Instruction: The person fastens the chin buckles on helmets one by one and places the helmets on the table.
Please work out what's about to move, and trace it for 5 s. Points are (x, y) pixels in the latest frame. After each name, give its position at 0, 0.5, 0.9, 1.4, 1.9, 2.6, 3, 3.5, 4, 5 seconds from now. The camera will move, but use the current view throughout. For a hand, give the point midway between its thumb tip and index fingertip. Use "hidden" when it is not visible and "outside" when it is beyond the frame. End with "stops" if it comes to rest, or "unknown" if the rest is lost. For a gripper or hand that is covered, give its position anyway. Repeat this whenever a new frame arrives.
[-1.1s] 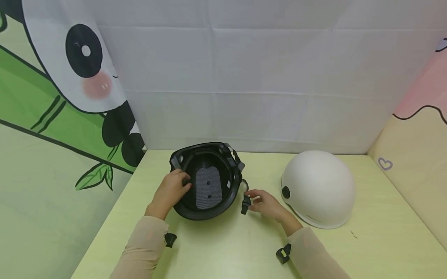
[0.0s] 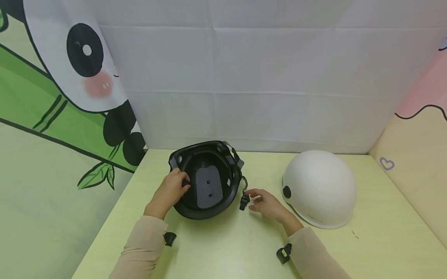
left hand: (184, 183) (187, 181) (187, 181) (188, 177) (187, 176) (189, 180) (186, 177) (187, 174) (189, 173) (193, 174)
right hand: (241, 199) (238, 199) (237, 201) (238, 203) (236, 202) (237, 202) (238, 204) (242, 199) (248, 187) (249, 172)

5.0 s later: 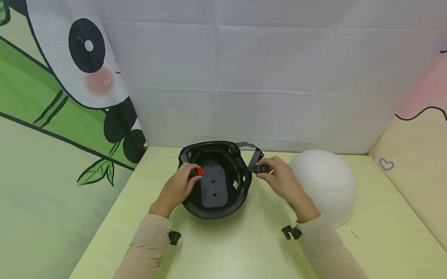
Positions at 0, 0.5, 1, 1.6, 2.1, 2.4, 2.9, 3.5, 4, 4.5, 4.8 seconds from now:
left hand: (194, 172) (194, 174) (196, 167) (201, 166) (202, 168) (202, 169) (203, 171) (204, 173) (204, 177) (197, 175) (184, 171)
right hand: (250, 170) (237, 171) (230, 170) (220, 167) (214, 168) (212, 170) (208, 173) (209, 173) (214, 173) (211, 175) (204, 182)

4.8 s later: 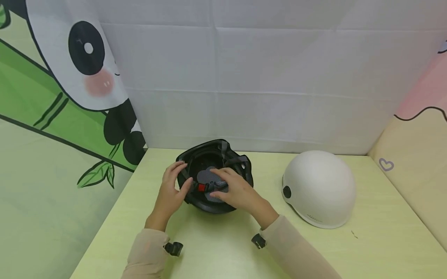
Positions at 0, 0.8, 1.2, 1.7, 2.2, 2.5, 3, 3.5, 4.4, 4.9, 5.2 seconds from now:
left hand: (184, 172) (166, 177) (171, 177) (175, 175) (177, 168) (179, 165) (183, 160) (188, 156) (182, 168) (179, 175) (180, 176)
right hand: (204, 182) (189, 200) (189, 204) (192, 201) (192, 195) (194, 192) (196, 189) (200, 186) (209, 181) stops

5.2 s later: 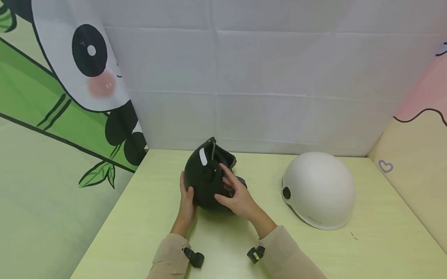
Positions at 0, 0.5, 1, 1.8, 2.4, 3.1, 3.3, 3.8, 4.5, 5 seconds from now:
black helmet: (212, 177) (213, 177) (217, 178) (212, 178) (214, 179) (219, 180) (220, 180) (223, 179) (226, 178) (227, 177)
left hand: (181, 177) (182, 177) (185, 176) (184, 169) (189, 163) (198, 161) (197, 162) (193, 169) (197, 170) (199, 172)
right hand: (212, 179) (207, 175) (201, 176) (209, 170) (218, 167) (228, 168) (229, 167) (237, 168) (241, 167) (235, 166)

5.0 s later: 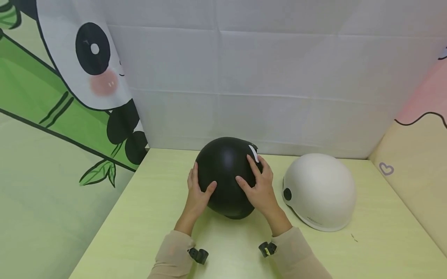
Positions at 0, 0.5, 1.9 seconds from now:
black helmet: (228, 177) (230, 178) (232, 186)
left hand: (200, 171) (205, 175) (217, 177)
right hand: (236, 166) (242, 171) (248, 183)

